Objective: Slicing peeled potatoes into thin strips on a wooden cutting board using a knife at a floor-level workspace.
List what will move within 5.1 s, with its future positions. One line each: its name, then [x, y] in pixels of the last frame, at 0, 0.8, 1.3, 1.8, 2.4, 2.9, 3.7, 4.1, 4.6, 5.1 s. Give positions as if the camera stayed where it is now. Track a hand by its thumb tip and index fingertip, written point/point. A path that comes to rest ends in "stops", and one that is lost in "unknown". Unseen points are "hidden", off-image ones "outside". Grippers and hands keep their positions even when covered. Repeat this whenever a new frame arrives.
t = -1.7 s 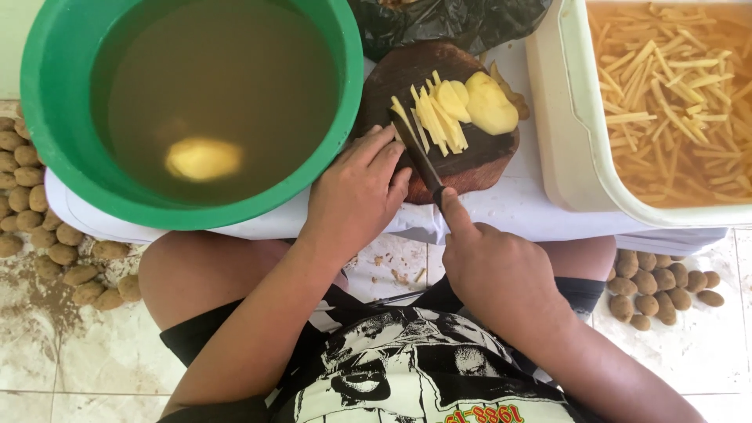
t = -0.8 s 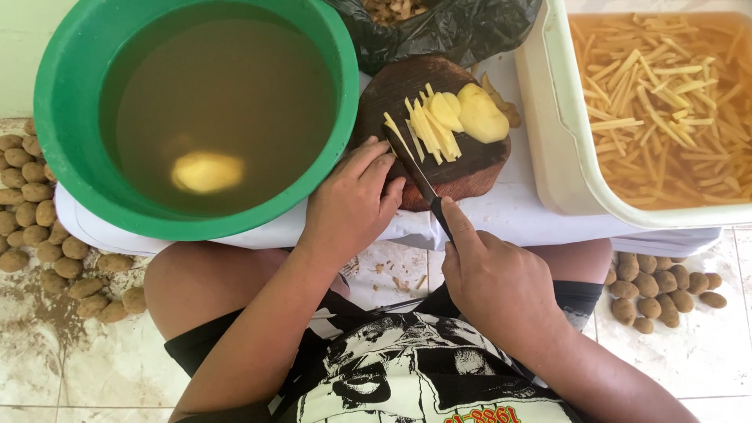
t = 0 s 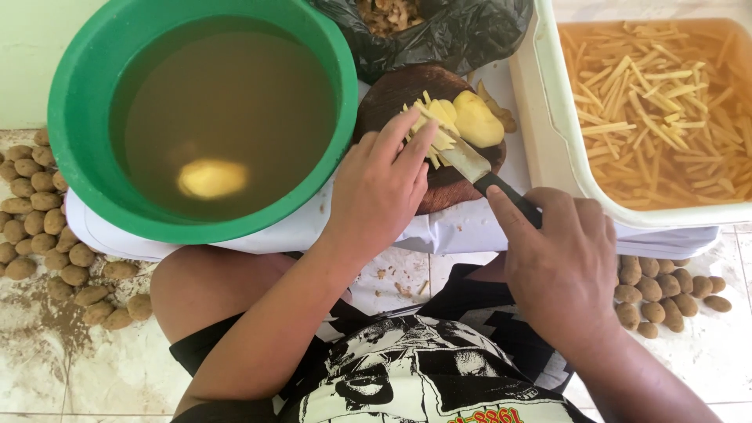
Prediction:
black-handled kitchen knife: [479, 174] [500, 146] [506, 134] [545, 95] [562, 115] [435, 187] [437, 182] [426, 188] [421, 189] [419, 189]
flat potato slice: [442, 114] hidden hidden hidden [418, 80] [382, 160] [392, 167] [391, 155] stops
left hand: [415, 163]/[432, 120] [420, 137]/[430, 119] [420, 131]/[429, 127] [454, 134]/[443, 106] [409, 89]/[412, 69] [367, 174]/[380, 173] [395, 175]/[402, 177] [403, 173]/[399, 168] [401, 167]/[395, 157] [393, 168]/[389, 164]
right hand: [486, 251]/[496, 192] [543, 192]/[519, 159] [552, 166]/[529, 144] [588, 163]/[586, 117] [585, 186]/[604, 142] [466, 239]/[461, 201] [468, 237]/[461, 201] [456, 239]/[448, 205] [446, 245]/[441, 209] [450, 244]/[439, 210]

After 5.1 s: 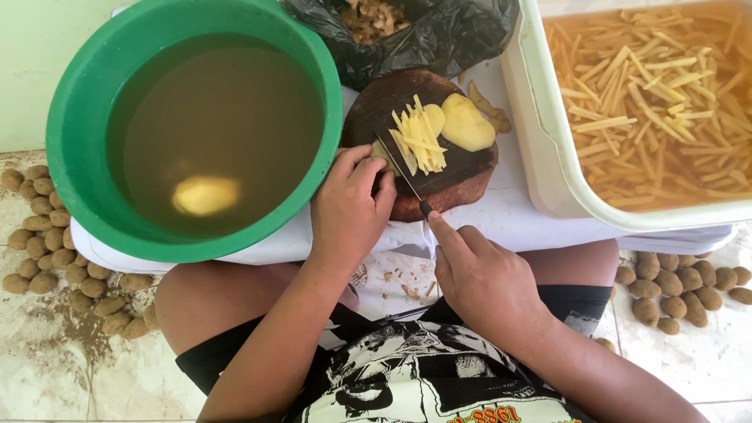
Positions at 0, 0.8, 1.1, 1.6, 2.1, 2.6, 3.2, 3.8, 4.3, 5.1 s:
right hand: [447, 246]/[435, 212] [451, 257]/[439, 211] [453, 251]/[459, 207] [455, 251]/[451, 209] [449, 254]/[446, 212] [454, 251]/[458, 209] [445, 255]/[444, 211] [456, 250]/[458, 206] [446, 254]/[444, 210] [444, 254]/[443, 211]

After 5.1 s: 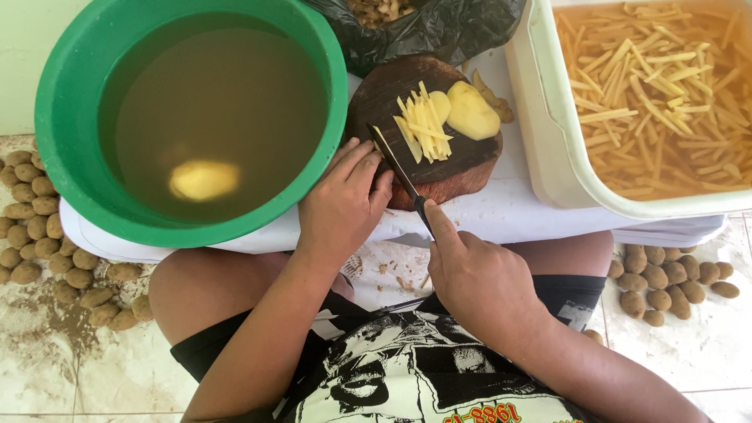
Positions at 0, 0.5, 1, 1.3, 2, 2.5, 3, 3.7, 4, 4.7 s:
black-handled kitchen knife: [409, 187] [409, 185] [432, 188] [450, 168] [496, 130] [574, 42] [572, 50] [573, 51] [502, 161] [443, 171]
pile of thin potato strips: [424, 126] [424, 126] [424, 126] [420, 120] [436, 132] [439, 140] [426, 129] stops
small rounded potato slice: [438, 106] [438, 106] [438, 106] [438, 106] [438, 106] [438, 106] [444, 103] [446, 96] [376, 167] [400, 144]
left hand: [382, 173]/[377, 153] [383, 172]/[378, 153] [384, 172]/[380, 149] [406, 172]/[407, 138] [421, 132]/[435, 98] [435, 106]/[425, 103] [425, 92]/[426, 89] [430, 99]/[428, 91] [361, 175]/[363, 172] [402, 155]/[405, 155]
right hand: [441, 245]/[440, 201] [444, 248]/[441, 200] [468, 251]/[469, 199] [500, 230]/[482, 188] [534, 175]/[532, 145] [607, 114]/[619, 72] [604, 119]/[615, 83] [603, 119]/[620, 85] [534, 215]/[536, 177] [477, 218]/[471, 187]

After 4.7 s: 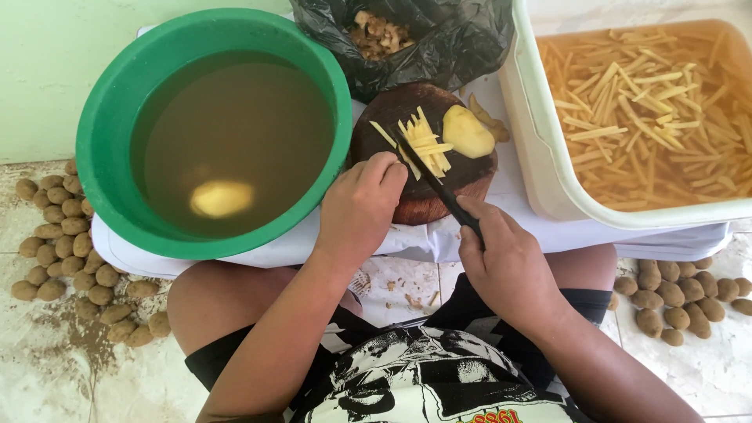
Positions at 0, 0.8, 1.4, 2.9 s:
black-handled kitchen knife: [437, 186] [426, 187] [423, 191] [404, 190]
small rounded potato slice: [396, 161] [386, 169] stops
left hand: [397, 171]/[401, 171] [389, 182]/[389, 167] [384, 183]/[380, 168] [384, 178]/[382, 173]
right hand: [471, 230]/[464, 200] [452, 222]/[444, 193] [458, 241]/[447, 209] [437, 238]/[426, 207]

